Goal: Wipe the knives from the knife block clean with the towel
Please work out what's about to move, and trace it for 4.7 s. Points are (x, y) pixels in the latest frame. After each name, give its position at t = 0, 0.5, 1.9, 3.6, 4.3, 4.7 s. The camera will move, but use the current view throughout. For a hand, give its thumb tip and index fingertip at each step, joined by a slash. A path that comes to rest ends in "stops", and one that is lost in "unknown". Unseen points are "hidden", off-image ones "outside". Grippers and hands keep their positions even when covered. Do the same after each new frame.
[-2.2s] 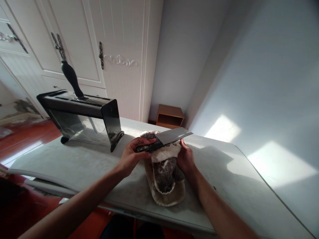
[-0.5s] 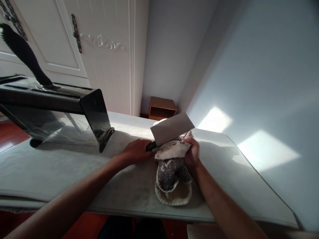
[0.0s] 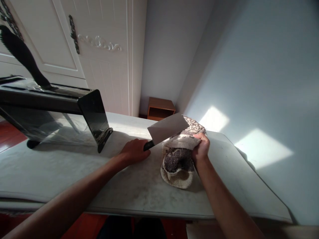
steel cleaver with black handle: (165, 129) (162, 130) (161, 134) (163, 129) (158, 122) (159, 124)
brown and cream patterned towel: (175, 159) (179, 153) (184, 146) (175, 151) (165, 167) (168, 166)

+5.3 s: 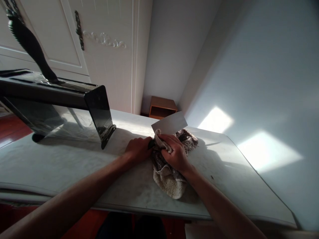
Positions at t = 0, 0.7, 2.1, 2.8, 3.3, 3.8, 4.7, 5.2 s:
steel cleaver with black handle: (167, 125) (168, 127) (177, 129) (167, 135) (170, 134) (170, 130) (168, 130) (161, 121)
brown and cream patterned towel: (170, 169) (174, 170) (173, 171) (176, 169) (180, 163) (185, 156) (186, 155) (182, 161)
left hand: (153, 148)/(150, 145) (153, 148)/(151, 145) (155, 148)/(155, 143) (151, 147)/(153, 144) (151, 148)/(153, 143) (150, 148)/(152, 140) (148, 148)/(150, 144) (147, 142)/(146, 140)
right hand: (165, 149)/(158, 136) (167, 148)/(159, 140) (168, 141)/(160, 132) (175, 135)/(171, 126) (187, 130)/(186, 121) (199, 125)/(197, 124) (194, 126)/(191, 126) (183, 128)/(182, 128)

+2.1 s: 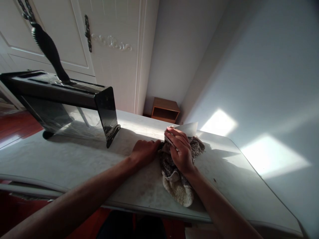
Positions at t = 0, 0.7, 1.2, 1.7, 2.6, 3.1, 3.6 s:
steel cleaver with black handle: (180, 130) (170, 136) (173, 136) (174, 131) (171, 131) (164, 122) (170, 120)
brown and cream patterned towel: (176, 172) (179, 170) (183, 165) (187, 158) (188, 157) (185, 163) (174, 171)
left hand: (158, 149)/(158, 144) (154, 148)/(156, 144) (154, 149)/(156, 144) (153, 148)/(155, 141) (151, 148)/(153, 144) (150, 143)/(149, 141) (157, 143)/(153, 137)
right hand: (172, 142)/(164, 133) (179, 136)/(175, 127) (190, 132)/(189, 123) (202, 127)/(200, 126) (198, 128)/(193, 128) (186, 130)/(185, 130) (170, 138)/(172, 136)

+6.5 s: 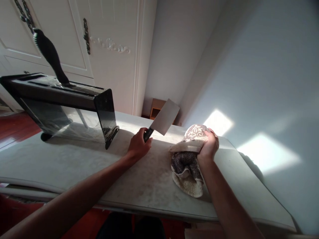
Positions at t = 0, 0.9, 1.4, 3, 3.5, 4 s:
steel cleaver with black handle: (163, 119) (183, 125) (173, 138) (173, 116) (176, 121) (177, 119)
brown and cream patterned towel: (189, 159) (187, 155) (183, 157) (176, 165) (172, 166) (171, 167)
left hand: (151, 137)/(149, 132) (157, 145)/(159, 137) (160, 148)/(162, 139) (164, 138)/(160, 134) (168, 139)/(163, 141) (165, 136)/(163, 147)
right hand: (206, 132)/(209, 129) (163, 144)/(158, 129) (183, 133)/(186, 119) (171, 140)/(172, 133) (172, 133)/(169, 132) (170, 134)/(168, 131)

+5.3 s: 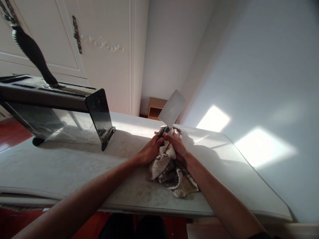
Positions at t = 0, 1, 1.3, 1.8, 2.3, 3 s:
steel cleaver with black handle: (170, 114) (178, 115) (180, 115) (184, 115) (176, 111) (181, 111)
left hand: (164, 137)/(167, 133) (165, 140)/(166, 140) (164, 142)/(162, 141) (160, 143)/(159, 146) (162, 148)/(162, 153) (167, 151)/(166, 149)
right hand: (164, 133)/(161, 131) (170, 130)/(168, 131) (173, 128)/(171, 129) (178, 126)/(171, 128) (171, 128)/(172, 134) (173, 130)/(170, 138)

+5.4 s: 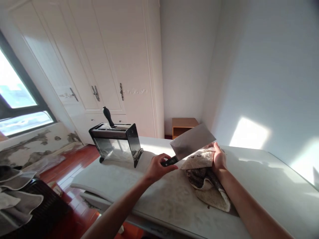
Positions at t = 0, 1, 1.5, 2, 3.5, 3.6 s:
steel cleaver with black handle: (190, 143) (102, 116) (75, 114) (85, 116) (118, 125) (119, 126)
left hand: (176, 168)/(171, 161) (69, 123)/(66, 127) (54, 103)/(33, 108) (75, 96)/(65, 102) (121, 120)/(117, 113) (121, 124)/(117, 117)

